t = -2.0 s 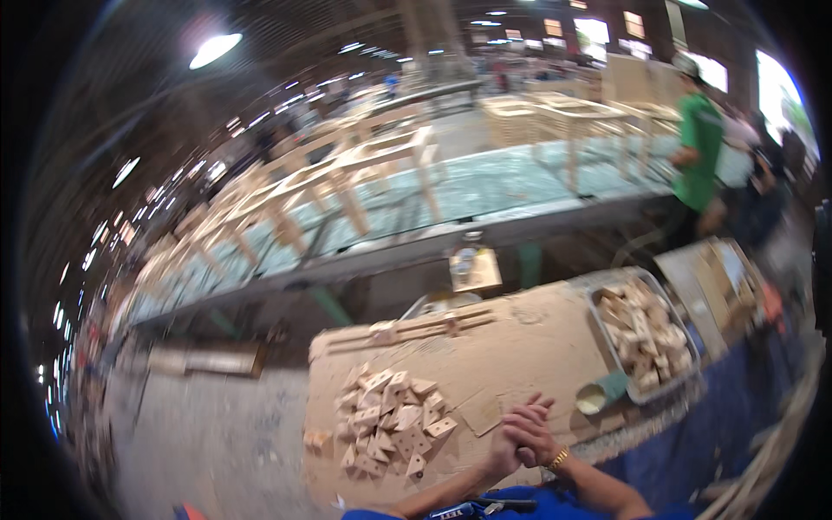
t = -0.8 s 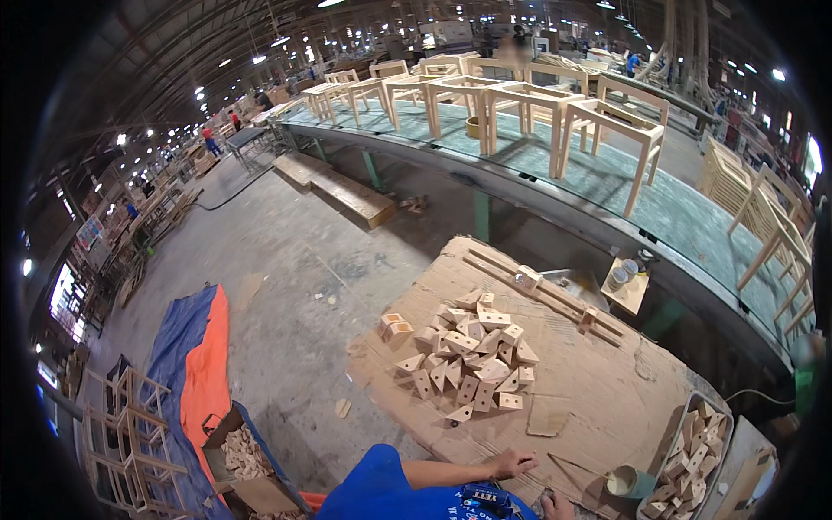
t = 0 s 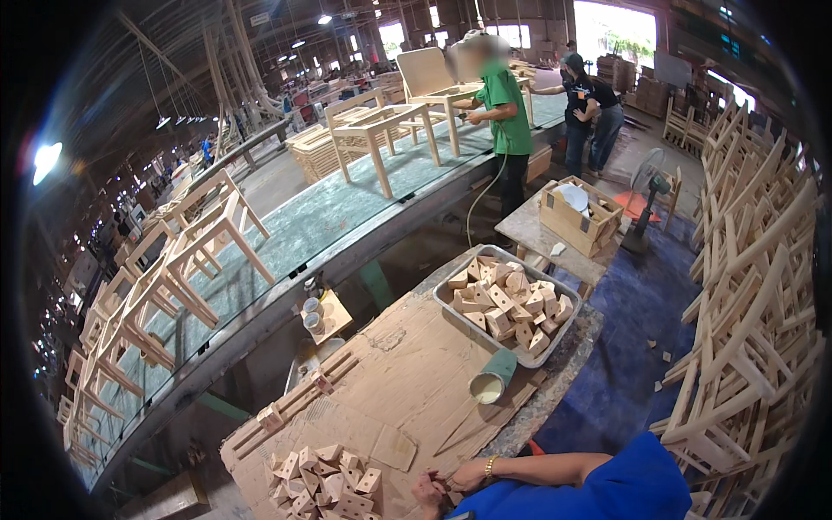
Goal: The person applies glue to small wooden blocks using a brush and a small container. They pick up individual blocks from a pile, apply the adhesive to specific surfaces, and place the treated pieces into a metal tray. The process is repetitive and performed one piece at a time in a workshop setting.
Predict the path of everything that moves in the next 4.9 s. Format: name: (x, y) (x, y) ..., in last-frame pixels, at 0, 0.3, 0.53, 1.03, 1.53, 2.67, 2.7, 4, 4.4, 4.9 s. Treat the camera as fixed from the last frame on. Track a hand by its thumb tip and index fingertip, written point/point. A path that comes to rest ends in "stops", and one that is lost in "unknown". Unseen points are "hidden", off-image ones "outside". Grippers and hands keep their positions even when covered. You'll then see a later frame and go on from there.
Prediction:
left hand: (420, 472)/(437, 473) (420, 473)/(436, 473) (422, 472)/(437, 473) (437, 476)/(438, 472) (439, 473)/(441, 469) (432, 468)/(432, 468) (433, 467)/(431, 466) (447, 470)/(451, 474) stops
right hand: (456, 496)/(462, 490) (453, 487)/(458, 485) (451, 472)/(458, 477) (456, 471)/(463, 478) (460, 469)/(466, 474) (448, 481)/(436, 478) (447, 481)/(433, 476) (458, 469)/(459, 470) stops

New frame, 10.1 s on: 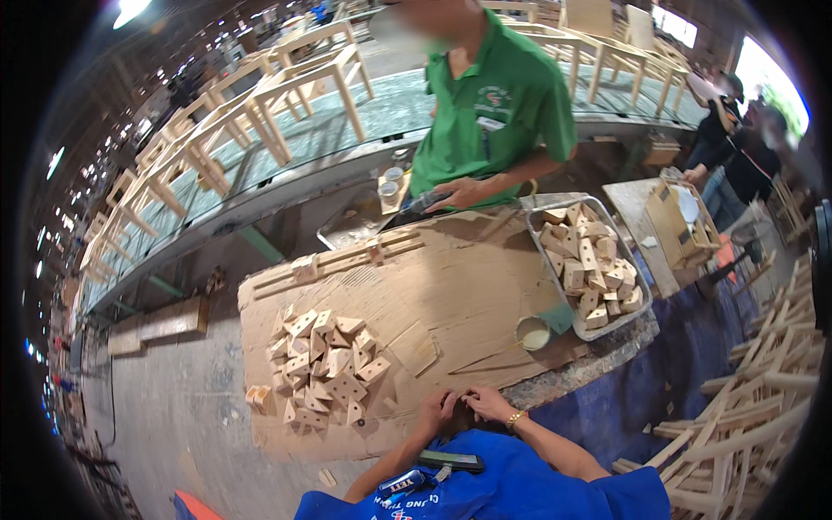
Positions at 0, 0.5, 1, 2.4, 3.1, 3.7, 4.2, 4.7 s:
thin wooden glue brush: (482, 360) (482, 360) (482, 360) (482, 360) (482, 360) (475, 372) (579, 354) (630, 370)
left hand: (455, 394)/(454, 391) (453, 395)/(452, 394) (450, 393)/(451, 396) (444, 392)/(446, 396) (442, 391)/(444, 394) (450, 389)/(456, 393) (504, 307)/(501, 310) (575, 285)/(567, 261)
right hand: (463, 397)/(464, 401) (462, 398)/(464, 401) (460, 397)/(461, 399) (458, 396)/(457, 398) (456, 395)/(457, 398) (482, 378)/(480, 361) (567, 363)/(561, 353) (624, 379)/(622, 368)

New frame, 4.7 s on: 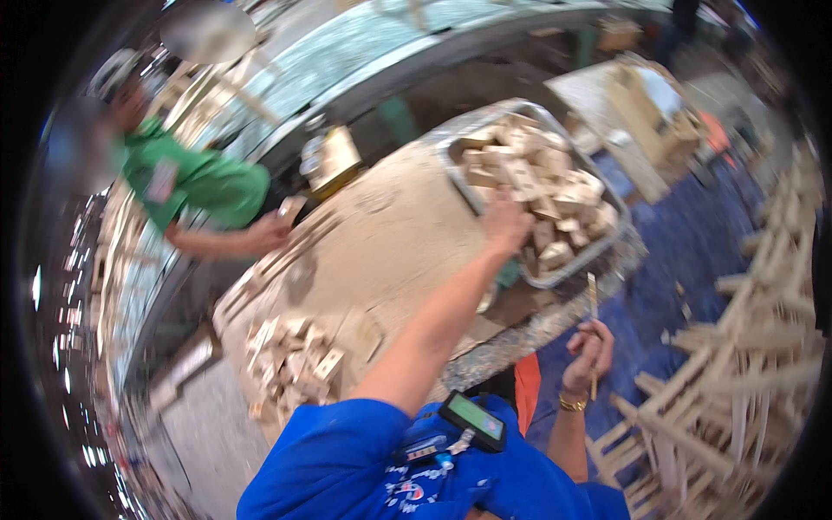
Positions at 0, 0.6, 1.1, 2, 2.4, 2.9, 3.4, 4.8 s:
thin wooden glue brush: (593, 335) (560, 311) (513, 345) (437, 289) (414, 276) (409, 276) (411, 279) (520, 301)
triangular wooden block: hidden (502, 206) (383, 301) (394, 329) stops
triangular wooden block: (256, 274) (256, 274) (256, 274) (256, 274) (256, 267) (255, 269) (262, 273) (311, 231)
triangular wooden block: (248, 281) (248, 281) (248, 281) (248, 281) (247, 272) (246, 274) hidden (259, 268)
left hand: (526, 216)/(510, 189) (508, 215)/(497, 199) (396, 311)/(389, 294) (268, 271)/(254, 282) (268, 269)/(254, 282) (265, 271)/(253, 284) (251, 268)/(254, 276) (408, 338)/(389, 320)
right hand: (596, 337)/(593, 320) (570, 307)/(562, 290) (516, 321)/(512, 306) (467, 303)/(462, 291) (443, 287)/(437, 276) (436, 291)/(431, 276) (439, 292)/(435, 279) (535, 290)/(526, 283)

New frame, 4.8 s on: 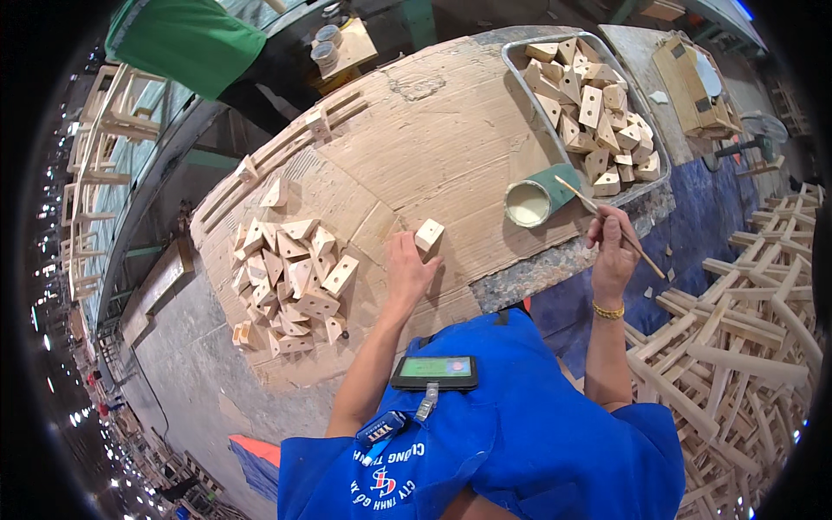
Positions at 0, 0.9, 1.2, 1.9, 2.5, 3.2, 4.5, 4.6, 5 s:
thin wooden glue brush: (608, 225) (569, 226) (559, 228) (544, 192) (522, 191) (542, 208) (607, 250) (607, 249) (581, 243)
triangular wooden block: (428, 235) (355, 199) (370, 205) (368, 193) (368, 193) (371, 193) (348, 234) stops
triangular wooden block: hidden hidden hidden hidden hidden hidden (482, 115) (477, 116) (414, 128)
left hand: (434, 252)/(414, 229) (358, 216)/(358, 200) (381, 218)/(358, 206) (281, 174)/(260, 183) (231, 175)/(235, 173) (371, 213)/(356, 195) (469, 113)/(474, 98) (458, 113)/(467, 99) (392, 130)/(384, 123)
right hand: (609, 216)/(598, 207) (569, 218)/(557, 210) (558, 219)/(546, 212) (544, 184)/(533, 181) (521, 184)/(511, 180) (532, 203)/(524, 197) (608, 244)/(601, 237) (607, 243)/(600, 236) (581, 235)/(569, 229)

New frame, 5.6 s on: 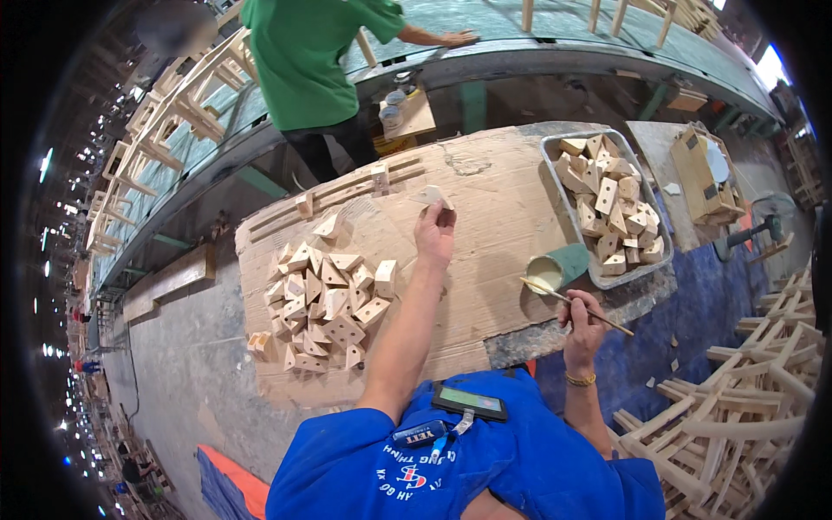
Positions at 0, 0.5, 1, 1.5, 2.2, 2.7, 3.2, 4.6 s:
thin wooden glue brush: (577, 305) (587, 312) (591, 307) (592, 294) (587, 290) (575, 298) (586, 292) (579, 291)
triangular wooden block: (435, 199) (364, 199) hidden hidden hidden hidden hidden hidden
triangular wooden block: hidden hidden hidden (371, 220) (433, 234) (487, 283) (531, 286) (488, 264)
left hand: (438, 202)/(434, 200) (365, 196)/(361, 194) (452, 192)/(438, 172) (363, 222)/(373, 213) (435, 242)/(437, 227) (477, 292)/(489, 272) (519, 295)/(536, 274) (474, 262)/(483, 250)
right hand: (579, 299)/(570, 294) (575, 299)/(568, 295) (595, 302)/(587, 296) (591, 286)/(585, 282) (581, 285)/(579, 285) (576, 295)/(576, 294) (591, 289)/(591, 290) (598, 290)/(595, 294)

